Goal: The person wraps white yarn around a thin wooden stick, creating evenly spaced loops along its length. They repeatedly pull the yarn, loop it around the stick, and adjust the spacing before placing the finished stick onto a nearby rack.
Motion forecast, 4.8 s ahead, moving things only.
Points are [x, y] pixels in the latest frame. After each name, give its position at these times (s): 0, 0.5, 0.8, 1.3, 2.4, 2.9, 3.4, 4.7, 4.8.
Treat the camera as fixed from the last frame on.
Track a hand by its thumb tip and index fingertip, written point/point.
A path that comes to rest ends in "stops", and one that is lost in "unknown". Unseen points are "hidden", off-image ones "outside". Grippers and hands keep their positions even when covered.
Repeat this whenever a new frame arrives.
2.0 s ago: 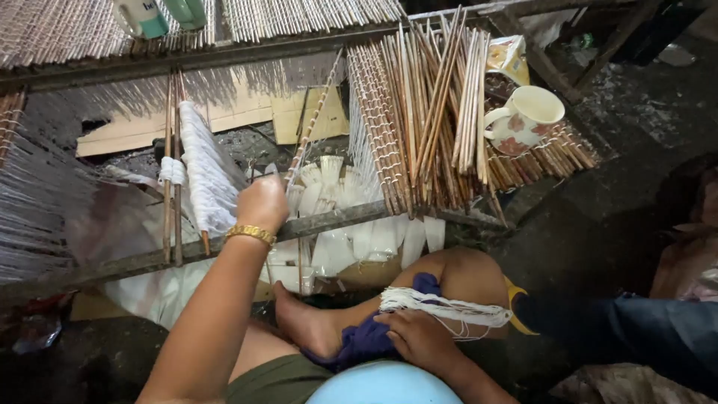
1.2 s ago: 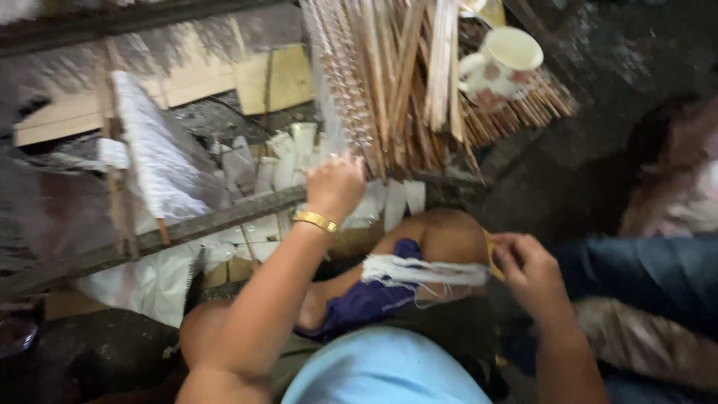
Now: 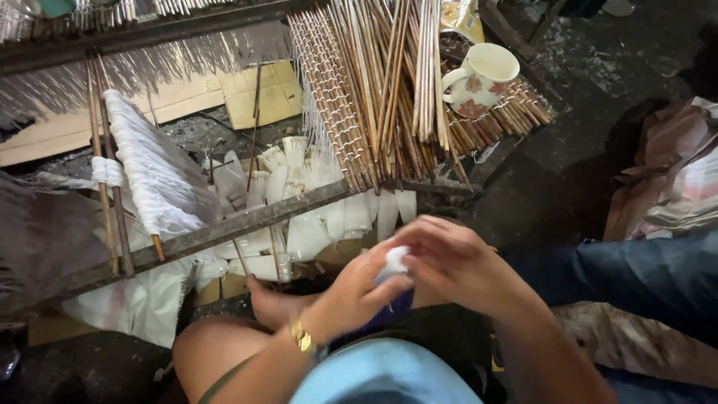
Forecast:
thin wooden stick: hidden [431, 50] [451, 75] [374, 194] [431, 267] [410, 265] hidden [331, 274] [329, 268]
bundle of white yarn strands: [394, 265] [323, 335] [307, 329] [279, 339] [274, 288] [291, 288] hidden [254, 347] [260, 317]
left hand: [408, 279]/[413, 252] [323, 320]/[337, 319] [310, 317]/[315, 307] [273, 312]/[273, 318] [252, 279]/[264, 270] [279, 292]/[278, 288] unknown
right hand: [401, 260]/[395, 251] [414, 121]/[423, 107] [469, 106]/[453, 102] [404, 231]/[389, 211] [306, 272]/[313, 262] [313, 287]/[323, 280] [413, 254]/[414, 260] [342, 277]/[320, 268] [359, 269]/[336, 256]

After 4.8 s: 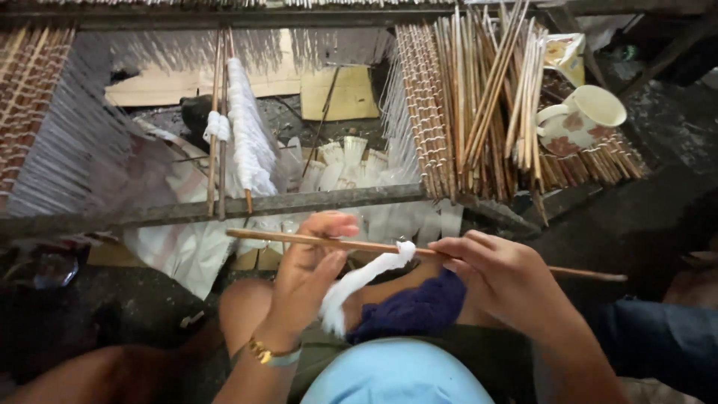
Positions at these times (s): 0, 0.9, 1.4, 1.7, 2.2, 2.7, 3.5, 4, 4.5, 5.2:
thin wooden stick: [424, 254] [349, 234] [343, 215] [337, 228] [340, 221] [344, 221] [360, 229] [354, 231] [383, 220] [362, 206]
bundle of white yarn strands: [359, 278] [404, 256] [417, 271] [427, 260] [432, 259] [428, 259] [428, 261] [437, 260] [426, 251] [419, 255]
left hand: [341, 247]/[352, 226] [397, 260]/[396, 253] [371, 245]/[386, 243] [417, 266]/[421, 261] [417, 262]/[426, 258] [423, 262]/[424, 256] [407, 252]/[413, 249] [418, 257]/[424, 254] [358, 227]/[368, 232] [363, 221]/[367, 230]
right hand: [449, 262]/[429, 245] [444, 250]/[428, 224] [446, 252]/[434, 233] [443, 252]/[431, 248] [432, 264]/[433, 242] [442, 255]/[440, 248] [442, 251]/[453, 248] [435, 249]/[449, 249] [455, 243]/[440, 225] [452, 239]/[426, 215]

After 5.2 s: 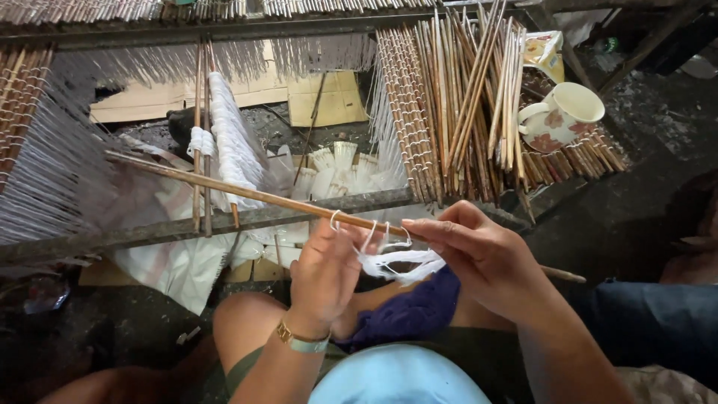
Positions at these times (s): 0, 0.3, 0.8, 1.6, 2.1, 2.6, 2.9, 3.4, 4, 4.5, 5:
thin wooden stick: [346, 218] [336, 207] [429, 215] [405, 226] [281, 213] [282, 208] [279, 206] [287, 207] [284, 202] [287, 206] [283, 211]
bundle of white yarn strands: [404, 264] [404, 255] [428, 255] [454, 262] [430, 256] [421, 268] [418, 258] [430, 250] [430, 252] [415, 261] [415, 262]
left hand: [348, 232]/[353, 241] [327, 219]/[338, 240] [270, 208]/[277, 200] [392, 244]/[407, 224] [420, 260]/[421, 252] [409, 250]/[415, 246] [425, 261]/[415, 254] [417, 255]/[415, 236] [414, 258]/[417, 251] [393, 251]/[388, 243] [399, 243]/[409, 233]
right hand: [435, 246]/[408, 224] [419, 240]/[401, 222] [471, 229]/[466, 222] [473, 241]/[462, 222] [448, 243]/[437, 235] [446, 243]/[436, 231] [441, 244]/[436, 234] [439, 241]/[433, 234] [439, 244]/[442, 243] [436, 241]/[441, 238] [430, 243]/[440, 237]

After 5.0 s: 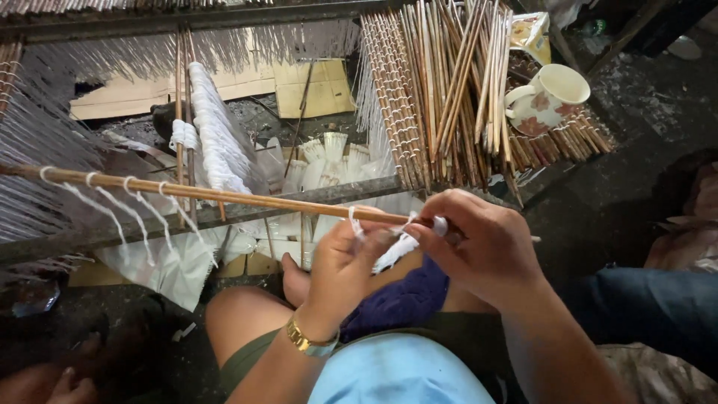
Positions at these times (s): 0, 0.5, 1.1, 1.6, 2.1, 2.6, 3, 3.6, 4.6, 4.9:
thin wooden stick: [264, 201] [253, 189] [249, 187] [236, 186] [247, 173] [331, 172] [311, 146] [232, 196] [224, 196] [219, 187]
bundle of white yarn strands: [399, 248] [408, 242] [399, 243] [399, 255] [393, 247] [445, 224] [462, 238] [422, 260] [403, 246] [393, 244]
left hand: [384, 230]/[394, 219] [377, 232]/[377, 226] [352, 232]/[360, 209] [330, 216]/[353, 237] [275, 202]/[289, 206] [255, 206]/[273, 219] [326, 244]/[327, 245] [282, 215]/[307, 179] [349, 228]/[358, 215] [355, 223]/[367, 221]
right hand: [413, 229]/[424, 222] [422, 225]/[427, 219] [426, 228]/[426, 216] [431, 222]/[404, 206] [426, 220]/[404, 204] [473, 197]/[468, 187] [492, 183]/[485, 170] [468, 217]/[448, 207] [425, 230]/[435, 227] [434, 217]/[424, 215]

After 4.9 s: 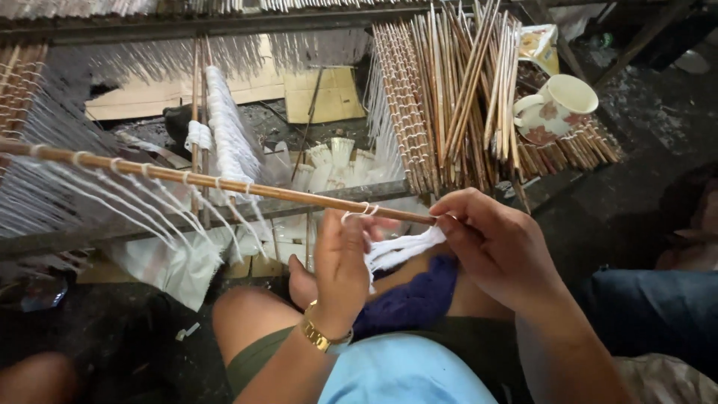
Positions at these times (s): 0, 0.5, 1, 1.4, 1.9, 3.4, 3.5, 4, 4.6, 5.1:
thin wooden stick: [241, 186] [244, 185] [241, 186] [241, 191] [240, 180] [260, 163] [233, 172] [234, 179] [231, 170] [212, 212]
bundle of white yarn strands: [406, 247] [424, 254] [434, 241] [418, 249] [417, 241] [442, 237] [432, 238] [416, 255] [415, 250] [434, 219]
left hand: [370, 225]/[381, 224] [413, 237]/[419, 234] [417, 237]/[425, 232] [389, 231]/[401, 228] [335, 212]/[340, 216] [406, 236]/[420, 220] [412, 222]/[425, 201] [400, 226]/[411, 222] [396, 219]/[401, 225] [329, 214]/[341, 205]
right hand: [447, 222]/[437, 219] [446, 229]/[440, 224] [452, 218]/[437, 218] [444, 228]/[441, 225] [457, 219]/[444, 213] [473, 212]/[466, 204] [466, 225]/[456, 216] [445, 219]/[455, 209] [454, 217]/[439, 206] [501, 171]/[497, 173]

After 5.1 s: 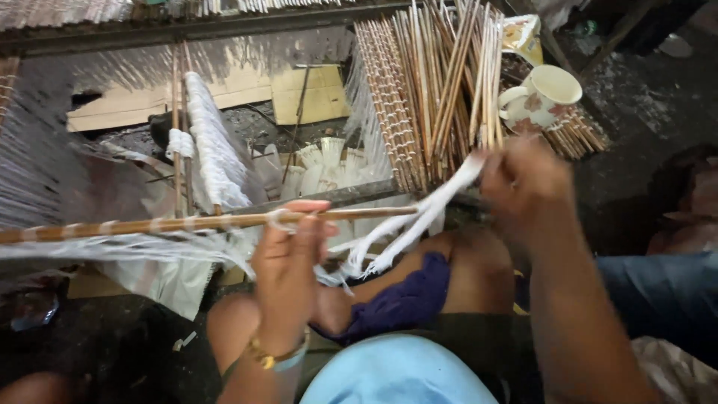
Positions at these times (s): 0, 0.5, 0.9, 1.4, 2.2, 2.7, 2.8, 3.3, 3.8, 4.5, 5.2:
thin wooden stick: [185, 223] [190, 225] [175, 214] [178, 195] [237, 112] [278, 56] [278, 16] [229, 40] [325, 95] [372, 100] [381, 97]
bundle of white yarn strands: [421, 215] [461, 151] [459, 153] [459, 153] [459, 153] [459, 153] [459, 153] [459, 153] [459, 153] [459, 153] [454, 163]
left hand: [309, 218]/[321, 207] [323, 230]/[336, 219] [386, 244]/[398, 224] [353, 237]/[366, 246] [129, 225]/[134, 193] [43, 63]/[53, 59] [18, 44]/[25, 41] [195, 85]/[195, 86] [293, 170]/[298, 171] [394, 166]/[385, 170] [425, 193]/[424, 154]
right hand: [484, 164]/[481, 166] [519, 119]/[516, 112] [406, 244]/[377, 221] [432, 232]/[402, 217] [521, 150]/[520, 141] unknown

